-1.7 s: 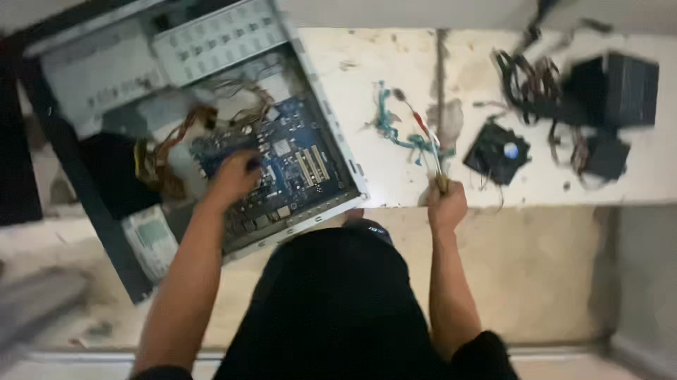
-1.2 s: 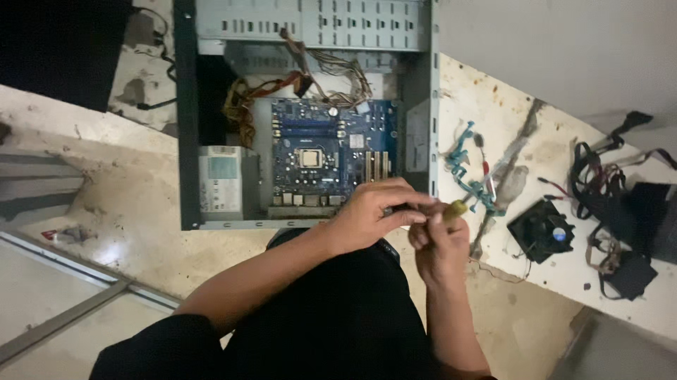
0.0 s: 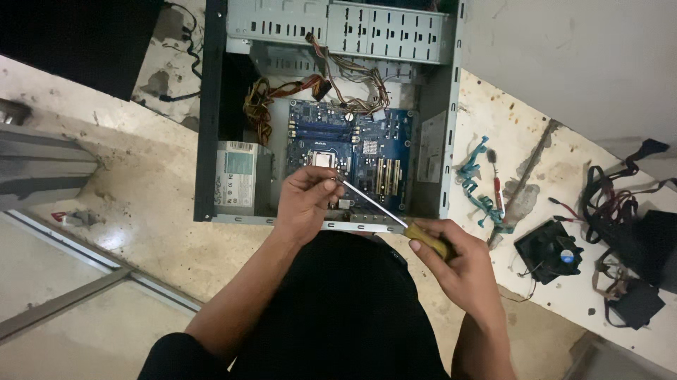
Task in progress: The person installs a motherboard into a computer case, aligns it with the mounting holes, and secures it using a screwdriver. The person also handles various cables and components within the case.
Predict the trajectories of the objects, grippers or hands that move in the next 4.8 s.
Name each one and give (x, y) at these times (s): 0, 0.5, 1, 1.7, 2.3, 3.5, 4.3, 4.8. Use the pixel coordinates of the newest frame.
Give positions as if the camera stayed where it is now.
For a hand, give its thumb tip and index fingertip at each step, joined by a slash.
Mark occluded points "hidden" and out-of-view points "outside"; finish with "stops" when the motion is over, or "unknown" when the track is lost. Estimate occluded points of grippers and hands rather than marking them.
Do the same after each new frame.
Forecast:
yellow-handled screwdriver: (402, 224) (397, 227) (408, 214) (428, 197) (393, 198) (349, 186) (342, 195) (355, 200)
small metal screw: (337, 178) (335, 183) (333, 177) (352, 170) hidden hidden hidden hidden
left hand: (334, 184)/(332, 176) (332, 184)/(329, 177) (328, 178)/(329, 169) (344, 179)/(346, 152) (320, 161)/(320, 144) (323, 157)/(328, 149) (364, 223)/(351, 172) (362, 219)/(365, 174)
right hand: (414, 245)/(415, 228) (406, 247)/(408, 234) (451, 234)/(454, 220) (474, 204)/(483, 198) (407, 202)/(422, 193) (353, 208)/(344, 185) (353, 220)/(338, 198) (357, 217)/(356, 199)

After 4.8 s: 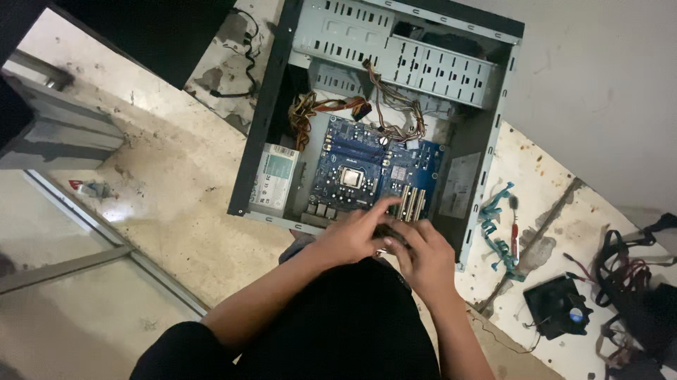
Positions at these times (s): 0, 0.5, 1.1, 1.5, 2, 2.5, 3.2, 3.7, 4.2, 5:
yellow-handled screwdriver: (388, 224) (396, 231) (401, 236) (404, 238) (407, 233) (407, 225) (420, 233) (568, 339) (522, 315) (425, 223)
left hand: (393, 243)/(403, 201) (395, 256)/(412, 210) (399, 261)/(416, 210) (406, 258)/(421, 215) (403, 265)/(423, 205) (393, 255)/(408, 202) (417, 276)/(428, 201) (405, 242)/(428, 211) (408, 239)/(428, 219) (404, 238)/(408, 233)
right hand: (387, 240)/(389, 222) (397, 253)/(399, 237) (389, 258)/(408, 241) (390, 260)/(401, 235) (394, 252)/(406, 243) (396, 249)/(389, 246) (412, 247)/(424, 227) (537, 325)/(542, 325) (512, 307)/(514, 317) (399, 232)/(400, 240)

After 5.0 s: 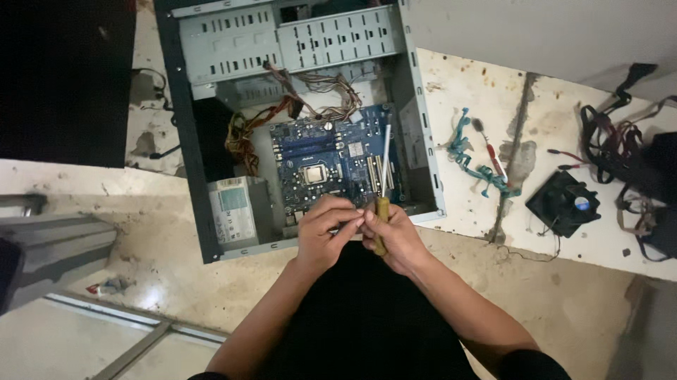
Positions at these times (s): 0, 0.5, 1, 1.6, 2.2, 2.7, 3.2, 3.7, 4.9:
yellow-handled screwdriver: (383, 192) (379, 217) (372, 227) (399, 238) (405, 201) (401, 137) (361, 128) (352, 131) (339, 125)
small metal screw: hidden (313, 195) (311, 197) (326, 213) (326, 196) hidden hidden hidden hidden
left hand: (362, 218)/(364, 212) (316, 201)/(308, 196) (307, 198)/(302, 193) (326, 219)/(319, 210) (326, 204)/(320, 188) (307, 198)/(304, 184) (298, 195)/(301, 190) (299, 193)/(303, 189) (310, 198)/(315, 187)
right hand: (362, 211)/(367, 218) (395, 236)/(395, 221) (396, 243)/(392, 231) (422, 246)/(414, 237) (447, 205)/(463, 188) (411, 132)/(431, 111) (357, 130)/(371, 109) (349, 145)/(351, 127) (333, 131)/(323, 116)

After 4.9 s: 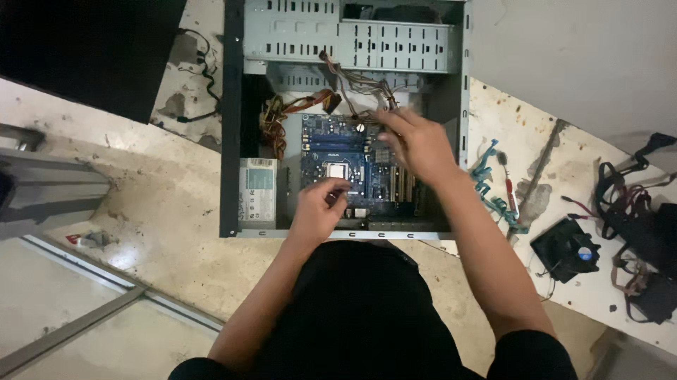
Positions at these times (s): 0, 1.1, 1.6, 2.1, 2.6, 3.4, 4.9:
yellow-handled screwdriver: (389, 131) hidden (386, 129) (530, 195) outside (540, 265) (409, 224)
left hand: (343, 195)/(350, 185) (342, 192)/(349, 185) (341, 192)/(350, 184) (343, 193)/(349, 185) (352, 196)/(357, 188) (347, 191)/(352, 183) (336, 198)/(340, 195)
right hand: (382, 136)/(376, 119) (378, 136)/(368, 106) (375, 134)/(391, 116) (388, 147)/(393, 137) (619, 283)/(652, 258) (531, 270)/(538, 274) (417, 235)/(414, 222)

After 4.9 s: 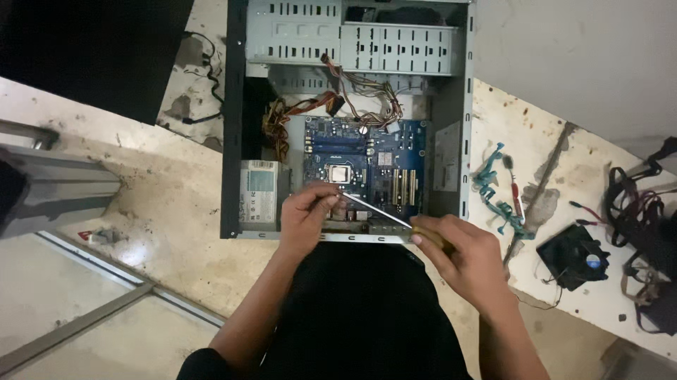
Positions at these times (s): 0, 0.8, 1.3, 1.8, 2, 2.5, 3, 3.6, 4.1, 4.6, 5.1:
yellow-handled screwdriver: (406, 225) (413, 232) (411, 235) (398, 186) (384, 162) (310, 123) (301, 120) (297, 120) (294, 123) (278, 123) hidden
small metal screw: (341, 193) (346, 200) (339, 207) (321, 190) hidden hidden hidden hidden hidden hidden hidden
left hand: (334, 197)/(339, 195) (336, 200)/(343, 197) (328, 204)/(338, 202) (314, 196)/(318, 186) (285, 194)/(285, 180) (265, 191)/(266, 186) (271, 194)/(270, 188) stops
right hand: (413, 236)/(411, 223) (416, 244)/(421, 235) (433, 244)/(424, 216) (439, 192)/(458, 166) (425, 163)/(444, 139) (318, 123)/(317, 91) (305, 129)/(297, 97) (304, 128)/(295, 96) (297, 133)/(279, 101) (272, 131)/(266, 115) (275, 127)/(276, 105)

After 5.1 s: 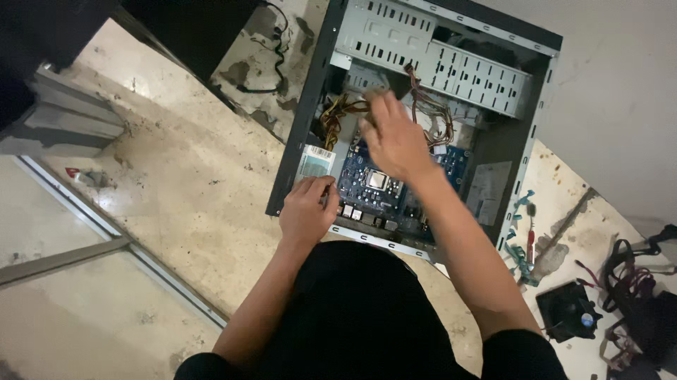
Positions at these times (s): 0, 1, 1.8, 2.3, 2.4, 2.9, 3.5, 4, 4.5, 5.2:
yellow-handled screwdriver: hidden hidden hidden hidden hidden (361, 133) outside (561, 357) (531, 316) (525, 297)
left hand: (332, 187)/(333, 182) (334, 185)/(335, 181) (334, 187)/(334, 182) (336, 189)/(337, 182) (334, 188)/(336, 179) (336, 186)/(336, 181) (343, 188)/(341, 181) (342, 191)/(338, 188) (349, 194)/(341, 186) (352, 191)/(345, 191)
right hand: (357, 123)/(360, 102) (375, 137)/(359, 101) (363, 131)/(379, 121) (365, 130)/(352, 99) (363, 127)/(373, 128) (355, 146)/(363, 132) outside (547, 349)/(546, 350) (520, 311)/(526, 313) (518, 303)/(525, 304)

